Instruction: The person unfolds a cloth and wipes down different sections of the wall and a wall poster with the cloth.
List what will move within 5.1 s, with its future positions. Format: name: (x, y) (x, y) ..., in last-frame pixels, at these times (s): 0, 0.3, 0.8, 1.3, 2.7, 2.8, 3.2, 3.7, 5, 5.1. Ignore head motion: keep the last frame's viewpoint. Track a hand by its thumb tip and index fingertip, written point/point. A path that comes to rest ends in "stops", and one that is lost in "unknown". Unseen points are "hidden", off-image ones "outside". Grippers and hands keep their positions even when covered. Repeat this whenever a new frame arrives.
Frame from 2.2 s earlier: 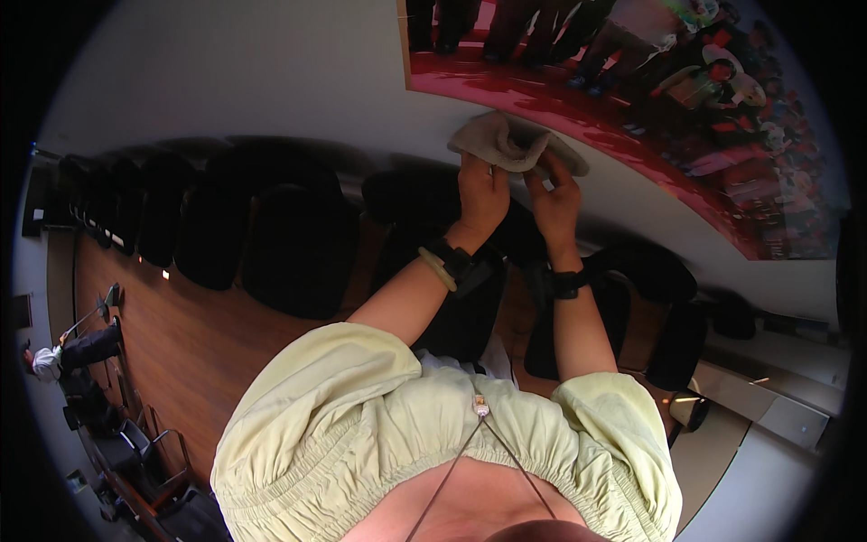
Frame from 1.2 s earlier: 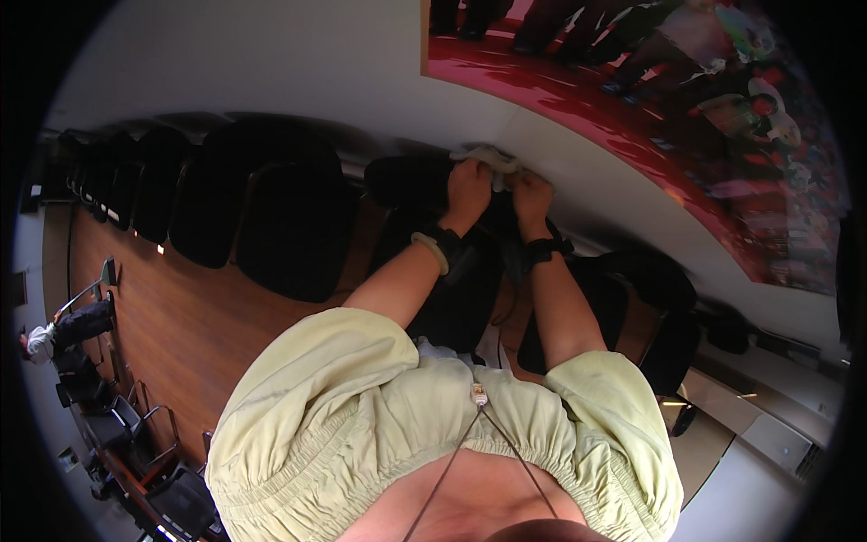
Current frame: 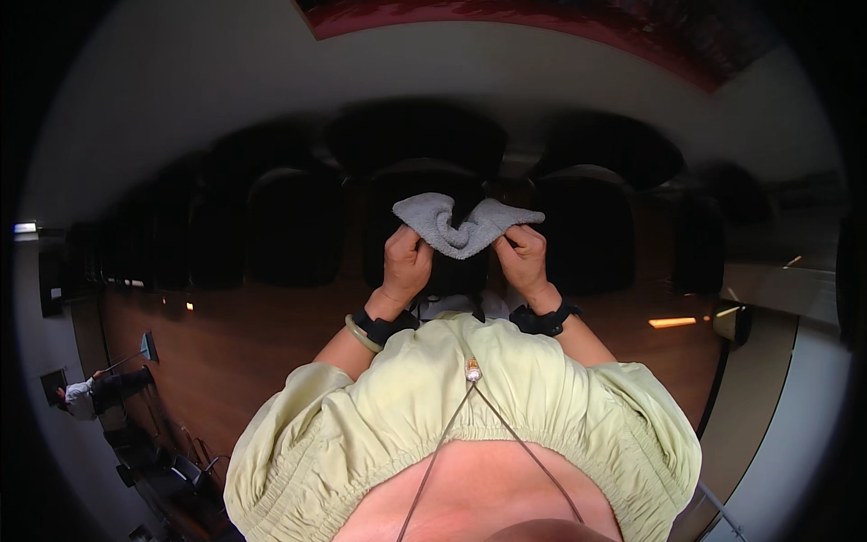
gray cleaning cloth: (463, 228) (463, 262) (495, 321) (637, 318) (740, 221) (750, 197) (753, 165) (717, 13) hidden hidden
left hand: (429, 234)/(437, 222) (429, 266)/(436, 254) (462, 315)/(472, 308) (611, 317)/(626, 308) (732, 235)/(742, 225) (750, 216)/(759, 206) (770, 191)/(778, 183) (673, 7)/outside unknown
right hand: (491, 237)/(490, 229) (496, 268)/(496, 260) (528, 334)/(531, 331) (648, 328)/(651, 321) (763, 232)/(761, 229) (769, 214)/(768, 209) (753, 182)/(754, 168) (735, 40)/(744, 17) unknown

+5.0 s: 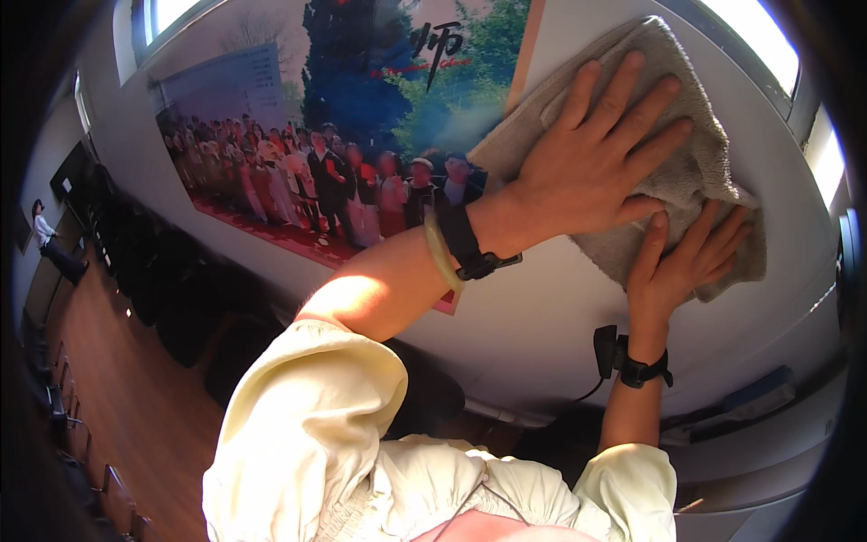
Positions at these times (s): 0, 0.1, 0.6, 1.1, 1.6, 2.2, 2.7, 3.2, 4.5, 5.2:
gray cleaning cloth: (643, 160) (621, 150) (502, 210) (463, 303) (354, 272) (372, 303) (430, 300) (480, 254) (535, 322) (720, 210)
right hand: (656, 212)/(713, 188) (637, 190)/(696, 163) (516, 234)/(559, 192) (471, 341)/(483, 309) (384, 317)/(362, 287) (386, 339)/(383, 304) (443, 345)/(461, 321) (475, 329)/(502, 306) (536, 342)/(579, 331) (736, 210)/(782, 215)

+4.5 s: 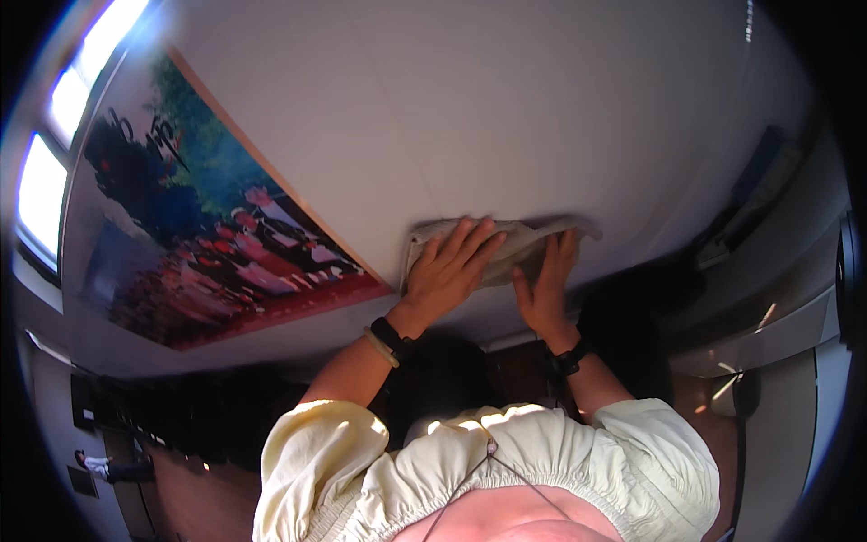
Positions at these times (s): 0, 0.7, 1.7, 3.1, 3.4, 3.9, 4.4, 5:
gray cleaning cloth: (501, 249) outside (611, 171) (634, 179) (663, 72) (687, 86) (660, 184) (559, 258)
right hand: (519, 266)/(553, 229) outside (620, 175)/(653, 168) (651, 166)/(675, 148) (664, 37)/(678, 3) (707, 62)/(726, 49) (677, 182)/(691, 181) (550, 273)/(551, 257)

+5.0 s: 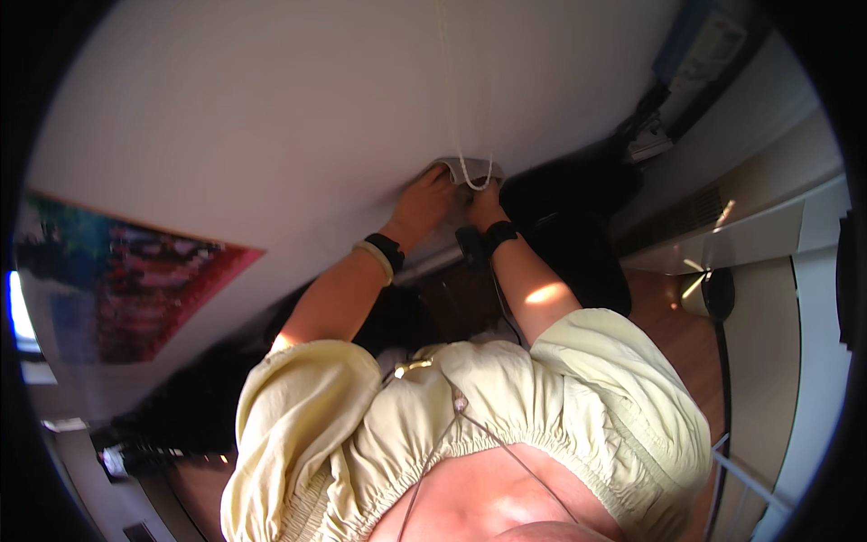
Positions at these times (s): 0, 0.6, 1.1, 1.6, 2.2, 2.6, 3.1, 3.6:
gray cleaning cloth: (466, 176) (369, 227) (301, 317) (300, 312) (328, 281) (341, 285) (378, 323) (492, 407)
left hand: (438, 201)/(451, 187) (360, 259)/(367, 243) (311, 341)/(292, 323) (320, 317)/(307, 304) (335, 298)/(330, 279) (338, 322)/(333, 297) (370, 361)/(363, 338) (451, 431)/(444, 402)
right hand: (462, 193)/(462, 175) (386, 244)/(378, 225) (336, 297)/(324, 283) (341, 322)/(325, 302) (341, 302)/(347, 295) (367, 262)/(360, 266) (411, 307)/(411, 307) (536, 417)/(541, 401)

